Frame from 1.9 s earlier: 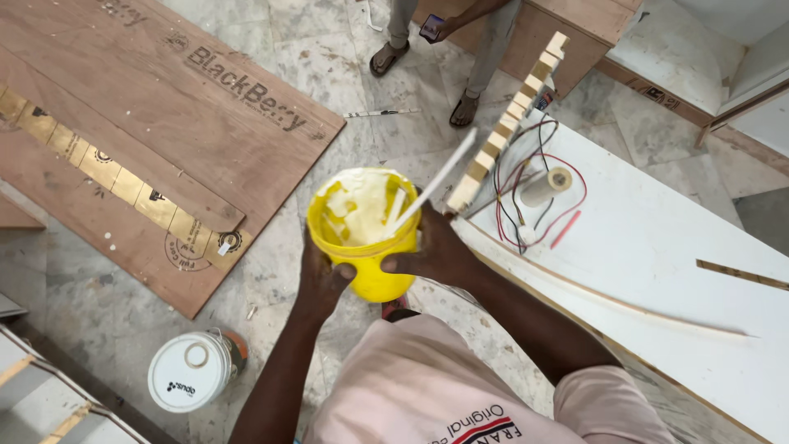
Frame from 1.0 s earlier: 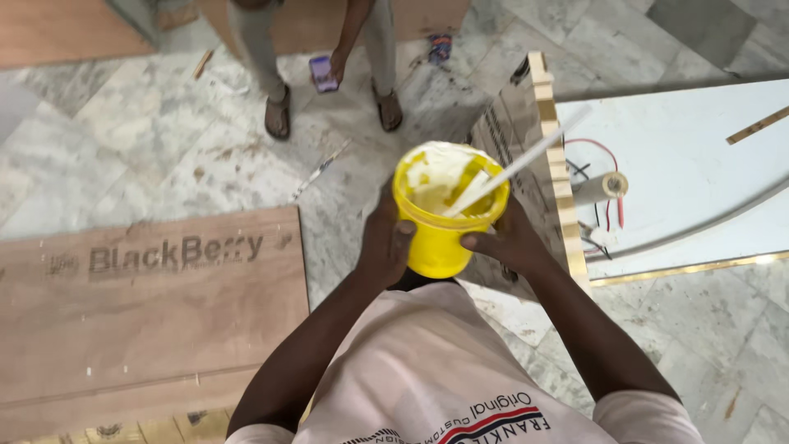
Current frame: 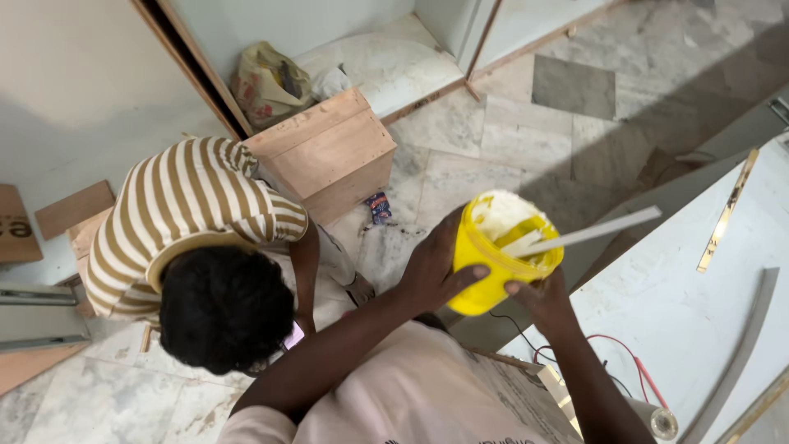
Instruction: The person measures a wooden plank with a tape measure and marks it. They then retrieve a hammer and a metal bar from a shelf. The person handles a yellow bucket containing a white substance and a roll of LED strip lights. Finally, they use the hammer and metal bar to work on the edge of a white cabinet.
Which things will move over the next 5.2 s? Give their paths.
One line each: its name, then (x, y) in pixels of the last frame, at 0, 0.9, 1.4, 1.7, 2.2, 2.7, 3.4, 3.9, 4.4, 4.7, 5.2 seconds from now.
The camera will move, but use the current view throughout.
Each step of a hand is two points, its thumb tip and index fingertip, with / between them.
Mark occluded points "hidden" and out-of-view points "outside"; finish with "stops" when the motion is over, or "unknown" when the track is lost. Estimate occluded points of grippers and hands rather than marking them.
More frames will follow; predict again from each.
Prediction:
yellow bucket of white glue: (502, 250) (535, 57) (602, 44) (592, 21) outside outside outside outside outside outside outside
left hand: (486, 270)/(469, 207) (539, 32)/(518, 2) (608, 2)/outside outside outside outside outside outside outside outside outside
right hand: (505, 285)/(517, 241) (537, 71)/(551, 46) (606, 55)/(618, 45) (600, 35)/(608, 26) outside outside outside outside outside outside outside

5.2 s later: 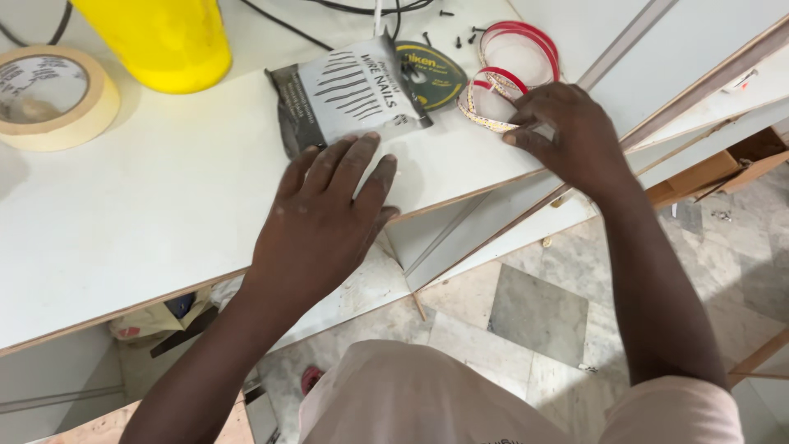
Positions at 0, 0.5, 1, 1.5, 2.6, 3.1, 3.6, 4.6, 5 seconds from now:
red-backed LED strip coil: (510, 74) (530, 60) (533, 62) (536, 58) (524, 67) (532, 61) (532, 67) (518, 74) (518, 75)
left hand: (388, 214)/(381, 161) (388, 206)/(374, 156) (393, 202)/(380, 156) (489, 67)/(484, 50) (441, 40)/(436, 47) (463, 31)/(460, 30) (516, 45)/(501, 50) (502, 57)/(501, 48) (499, 58)/(498, 50)
right hand: (512, 138)/(523, 113) (596, 72)/(580, 74) (590, 73)/(584, 72) (569, 85)/(582, 76) (565, 93)/(572, 81) (568, 101)/(566, 88) (571, 104)/(582, 73) (576, 100)/(608, 57) (566, 86)/(566, 84)

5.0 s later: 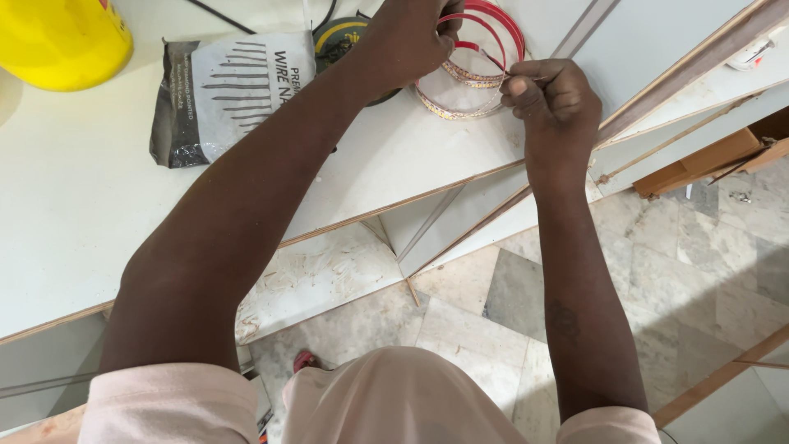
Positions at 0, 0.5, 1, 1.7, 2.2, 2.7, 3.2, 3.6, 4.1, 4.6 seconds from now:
red-backed LED strip coil: (472, 59) (473, 63) (481, 60) (496, 46) (494, 49) (483, 0) outside outside (520, 12) (520, 22)
left hand: (449, 40)/(446, 30) (449, 46)/(446, 38) (452, 24)/(446, 18) (454, 76)/(449, 14) (465, 92)/(462, 45) outside/(468, 7) outside (495, 23)/(484, 8) (495, 47)/(488, 30) (488, 53)/(481, 50)
right hand: (514, 75)/(519, 71) (520, 71)/(523, 72) (539, 67)/(548, 65) (555, 63)/(564, 54) (525, 71)/(571, 28) (540, 75)/(606, 28) (537, 78)/(589, 25) (536, 55)/(526, 57) (536, 37)/(536, 45) (524, 41)/(534, 45)

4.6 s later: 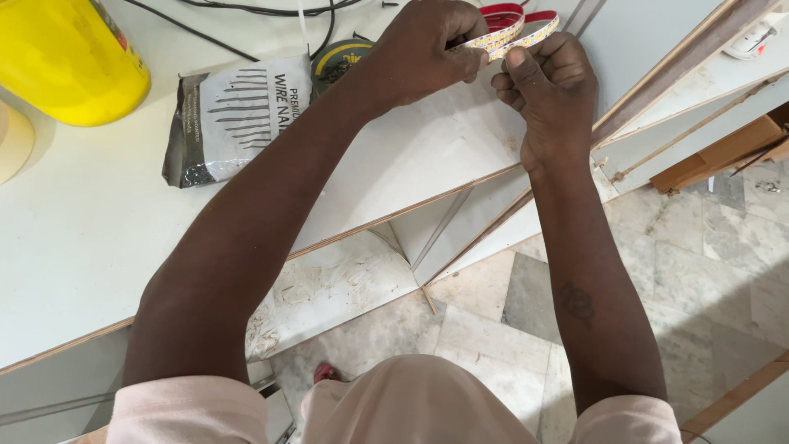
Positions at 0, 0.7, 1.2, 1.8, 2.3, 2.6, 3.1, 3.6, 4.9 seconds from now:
right hand: (513, 49)/(523, 52) (516, 49)/(525, 50) (515, 49)/(524, 54) (513, 57)/(518, 62) (505, 67)/(509, 63) (504, 67)/(509, 67) (497, 74)/(506, 68) (514, 61)/(508, 61) (506, 72)/(504, 62)

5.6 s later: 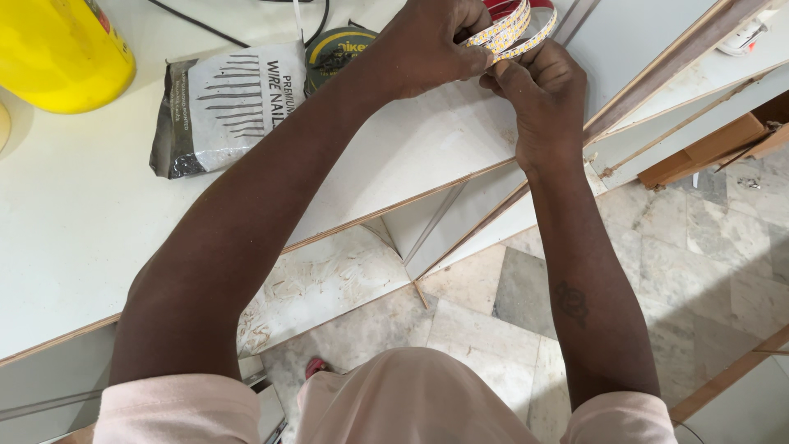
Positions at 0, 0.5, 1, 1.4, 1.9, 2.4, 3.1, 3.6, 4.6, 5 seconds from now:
red-backed LED strip coil: (513, 28) (509, 29) (509, 28) (508, 29) (504, 35) (504, 34) (512, 31) (508, 33) (507, 31) (477, 17)
left hand: (483, 62)/(477, 50) (481, 56)/(482, 46) (480, 61)/(475, 50) (474, 59)/(470, 50) (472, 69)/(464, 54) (470, 69)/(462, 53) (483, 57)/(478, 46) (471, 56)/(478, 44) (470, 50)/(472, 41) (455, 64)/(460, 40)
right hand: (505, 63)/(499, 48) (502, 60)/(503, 58) (505, 61)/(500, 54) (504, 60)/(500, 56) (504, 64)/(497, 58) (500, 66)/(496, 55) (514, 41)/(509, 44) (506, 44)/(505, 44) (504, 45)/(504, 49) (497, 46)/(497, 55)

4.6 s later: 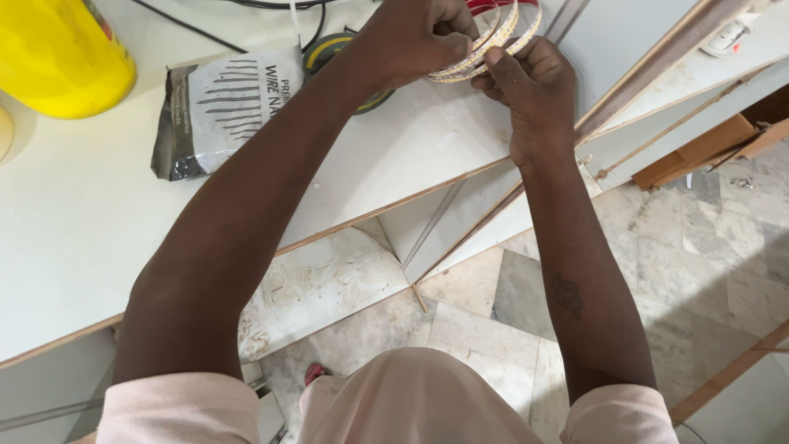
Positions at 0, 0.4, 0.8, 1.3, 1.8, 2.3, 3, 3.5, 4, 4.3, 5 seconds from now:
red-backed LED strip coil: (496, 35) (467, 22) (470, 40) hidden hidden hidden hidden hidden hidden hidden hidden
left hand: (460, 53)/(462, 45) (446, 68)/(450, 44) (462, 55)/outside (765, 394)/(785, 354) (640, 336)/(633, 335) (757, 330)/(743, 328) outside outside outside outside outside
right hand: (492, 48)/(493, 52) (486, 50)/(487, 58) (547, 188)/(549, 172) (632, 321)/(611, 314) (775, 374)/(751, 366) outside outside outside outside outside outside

